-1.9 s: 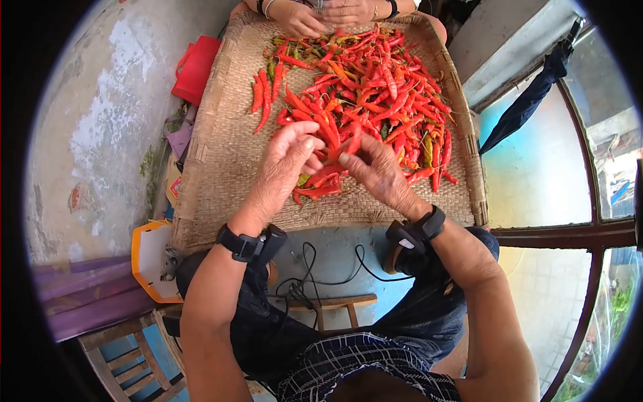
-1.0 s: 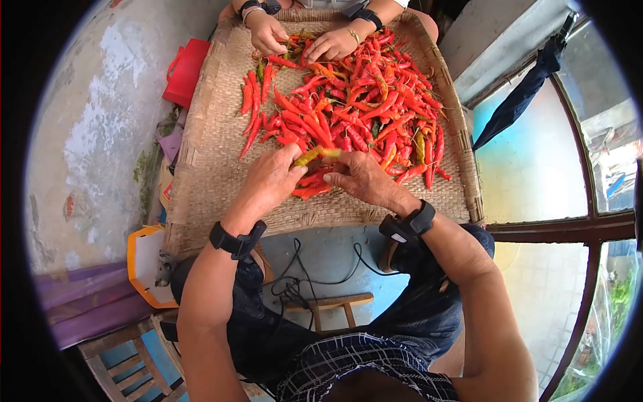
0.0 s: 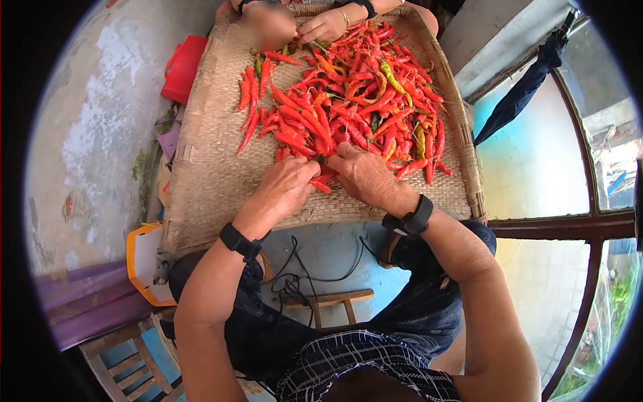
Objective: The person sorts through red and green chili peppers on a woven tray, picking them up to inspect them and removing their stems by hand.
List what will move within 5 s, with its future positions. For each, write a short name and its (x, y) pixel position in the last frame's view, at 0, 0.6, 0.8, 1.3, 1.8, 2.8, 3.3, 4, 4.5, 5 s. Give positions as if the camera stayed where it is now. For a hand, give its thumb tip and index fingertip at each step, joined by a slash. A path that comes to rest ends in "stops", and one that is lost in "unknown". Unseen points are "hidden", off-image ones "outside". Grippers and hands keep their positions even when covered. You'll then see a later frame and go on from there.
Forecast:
green chili pepper: hidden hidden hidden hidden (315, 149) (408, 101) hidden hidden hidden hidden
orange-red chili pepper: hidden hidden hidden hidden hidden (330, 186) (322, 152) hidden hidden hidden
left hand: (308, 186)/(313, 175) (313, 164)/(308, 162) (322, 171)/(316, 170) (292, 178)/(287, 173) (320, 170)/(320, 172) (287, 171)/(291, 159) (324, 161)/(325, 157) (278, 170)/(273, 156) (327, 183)/(321, 163) (315, 159)/(309, 141)
right hand: (339, 174)/(337, 168) (352, 139)/(352, 117) (334, 185)/(331, 176) (397, 97)/(393, 97) (325, 171)/(320, 167) (350, 181)/(345, 174) (324, 171)/(322, 163) (328, 175)/(322, 170) (315, 198)/(319, 187) (335, 162)/(338, 167)

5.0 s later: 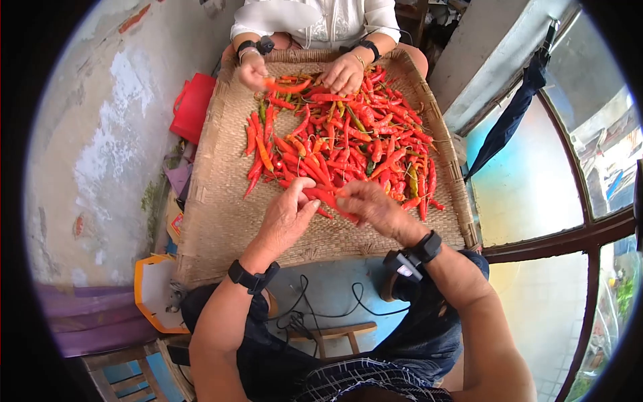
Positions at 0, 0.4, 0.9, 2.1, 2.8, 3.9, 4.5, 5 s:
long red chili pepper: (328, 199) (373, 139) (354, 164) hidden hidden hidden hidden hidden
left hand: (317, 204)/(312, 187) (298, 203)/(309, 172) (323, 174)/(313, 155) (321, 195)/(320, 190) (307, 189)/(305, 180) (299, 213)/(299, 205) (321, 215)/(316, 210) (311, 217)/(309, 203)
right hand: (335, 206)/(337, 210) (390, 142)/(386, 147) (367, 156)/(362, 161) (343, 186)/(330, 188) (374, 164)/(375, 179) (375, 198)/(377, 196) (345, 218)/(340, 203) (369, 195)/(365, 182)

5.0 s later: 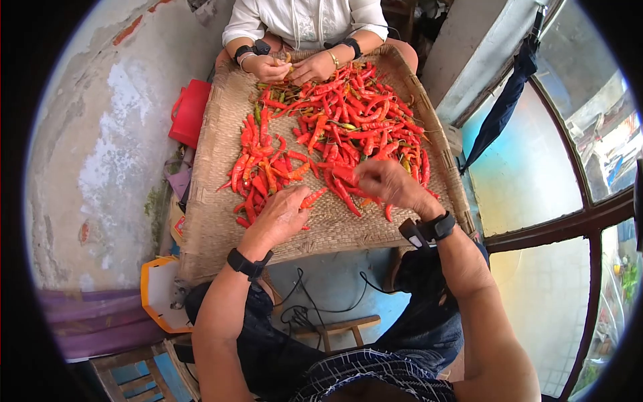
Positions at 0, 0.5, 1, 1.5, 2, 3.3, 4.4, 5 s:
red chili pepper: (311, 199) (307, 178) hidden hidden hidden hidden hidden hidden
left hand: (306, 211)/(303, 197) (318, 191)/(318, 190) (307, 219)/(305, 208) (307, 209)/(308, 205) (323, 201)/(319, 193) (292, 174)/(291, 176) (291, 203)/(297, 193) (281, 159)/(286, 156)
right hand: (360, 187)/(357, 175) (334, 208)/(333, 199) (363, 160)/(368, 144) (329, 226)/(319, 208) (314, 223)/(313, 219) (380, 146)/(370, 148) (335, 194)/(334, 177) (339, 181)/(338, 166)

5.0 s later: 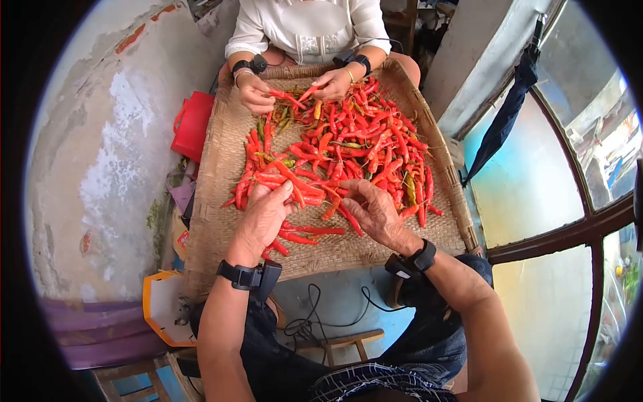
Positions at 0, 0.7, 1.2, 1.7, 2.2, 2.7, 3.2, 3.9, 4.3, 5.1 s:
bunch of red chili peppers: (288, 184) (295, 198) (308, 202) (299, 197) (310, 218) hidden hidden hidden hidden hidden
curved orange chili pepper: hidden hidden hidden hidden hidden (313, 201) (310, 199) (326, 218) (390, 141) (390, 141)
left hand: (287, 179)/(292, 176) (313, 201)/(314, 200) (322, 202)/(324, 204) (313, 198)/(313, 193) (308, 193)/(312, 192) (324, 209)/(322, 195) (316, 203)/(318, 192) (318, 202)/(322, 190) (322, 231)/(329, 208) (312, 239)/(315, 226)
right hand: (346, 201)/(344, 186) (353, 182)/(355, 183) (342, 213)/(343, 210) (365, 177)/(371, 167) (375, 163)/(366, 172) (335, 221)/(338, 219) (325, 229)/(327, 223) (329, 235)/(329, 232) (367, 176)/(361, 174) (343, 234)/(342, 225)

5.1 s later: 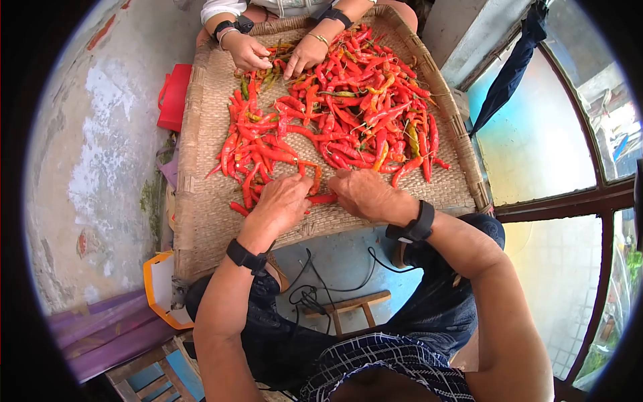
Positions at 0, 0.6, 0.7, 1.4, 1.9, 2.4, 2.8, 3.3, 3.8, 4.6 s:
red chili pepper: hidden hidden hidden hidden hidden hidden (309, 182) (300, 165) (302, 170) hidden
left hand: (305, 200)/(307, 185) (319, 188)/(314, 186) (327, 188)/(323, 184) (299, 173)/(298, 166) (295, 205)/(302, 184) (292, 200)/(297, 191) (301, 191)/(302, 179) (307, 164)/(306, 149) (308, 172)/(307, 156) (303, 185)/(299, 163)
right hand: (340, 192)/(338, 183) (376, 122)/(377, 110) (344, 163)/(347, 151) (382, 101)/(388, 86) (344, 174)/(347, 176) (332, 195)/(321, 181) (339, 182)/(335, 177) (320, 189)/(323, 171) (338, 173)/(338, 173) (350, 163)/(355, 167)

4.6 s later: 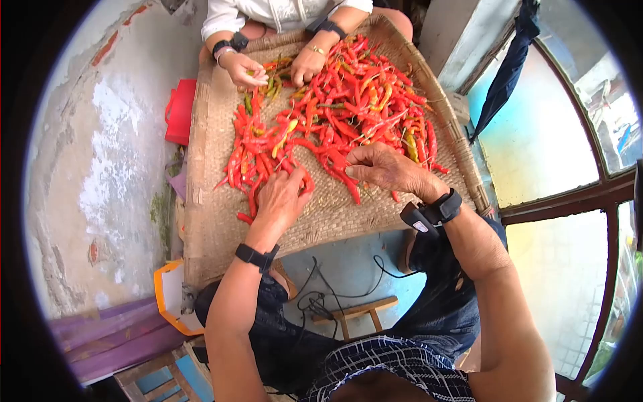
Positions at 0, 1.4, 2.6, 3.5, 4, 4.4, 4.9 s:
long red chili pepper: hidden hidden (286, 226) (286, 226) (317, 205) (359, 112) hidden
red chili pepper: hidden hidden hidden (288, 167) (294, 184) (300, 184) (310, 193)
left hand: (306, 195)/(301, 174) (301, 190)/(305, 183) (288, 191)/(283, 182) (299, 168)/(295, 161) (291, 169)/(289, 164) (299, 170)/(298, 164) (315, 180)/(316, 177)
right hand: (348, 173)/(353, 176) (357, 143)/(351, 140) (339, 181)/(334, 172) (353, 137)/(352, 156) (333, 216)/(340, 217) (380, 116)/(372, 117) (332, 195)/(332, 193)

